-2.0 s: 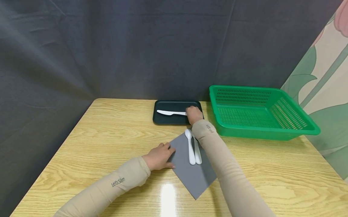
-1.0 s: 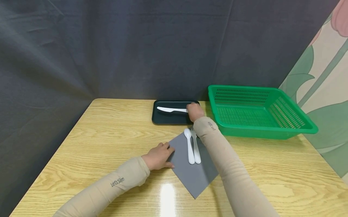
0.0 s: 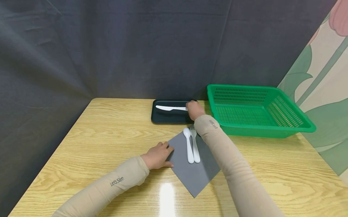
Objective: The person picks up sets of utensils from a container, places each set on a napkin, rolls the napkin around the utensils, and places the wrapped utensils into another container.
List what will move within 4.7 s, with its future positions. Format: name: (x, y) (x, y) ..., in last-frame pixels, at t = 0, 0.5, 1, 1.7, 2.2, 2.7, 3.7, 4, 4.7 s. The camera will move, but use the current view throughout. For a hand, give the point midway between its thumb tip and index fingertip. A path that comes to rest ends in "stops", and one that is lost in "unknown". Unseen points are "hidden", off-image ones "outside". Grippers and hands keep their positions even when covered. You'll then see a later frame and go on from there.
white plastic knife: (175, 108) (174, 108) (175, 108) (176, 108) (177, 109) (178, 109) (179, 109) (180, 109) (181, 112)
right hand: (193, 109) (193, 109) (194, 109) (195, 110) (195, 110) (196, 111) (198, 113) (199, 114) (200, 119)

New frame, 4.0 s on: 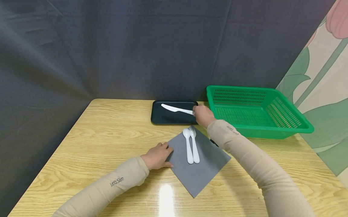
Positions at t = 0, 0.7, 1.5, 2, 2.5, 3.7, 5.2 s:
white plastic knife: (179, 110) (181, 112) (182, 116) (184, 117) (188, 119) (197, 124) (202, 135)
right hand: (198, 115) (200, 120) (201, 125) (203, 127) (205, 131) (209, 139) (210, 151)

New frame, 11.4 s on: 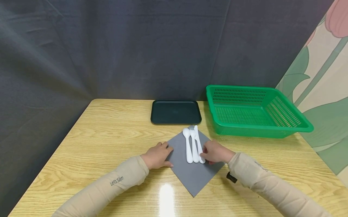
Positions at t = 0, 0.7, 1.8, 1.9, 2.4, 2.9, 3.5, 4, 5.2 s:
left hand: (177, 158) (177, 158) (180, 172) (180, 172) (180, 171) (182, 171) (182, 164) (184, 160) (179, 158)
right hand: (206, 156) (209, 158) (216, 171) (216, 171) (215, 171) (215, 169) (216, 168) (215, 169) (218, 162)

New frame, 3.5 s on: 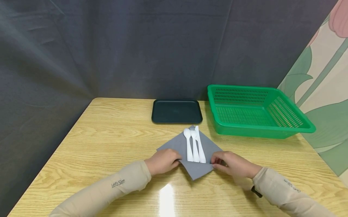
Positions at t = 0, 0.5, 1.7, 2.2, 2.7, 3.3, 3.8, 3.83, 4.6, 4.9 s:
left hand: (183, 163) (185, 159) (180, 158) (179, 158) (180, 159) (182, 156) stops
right hand: (216, 168) (216, 169) (219, 162) (218, 161) (218, 162) (216, 161) (216, 160) (216, 159) (216, 157) (216, 156)

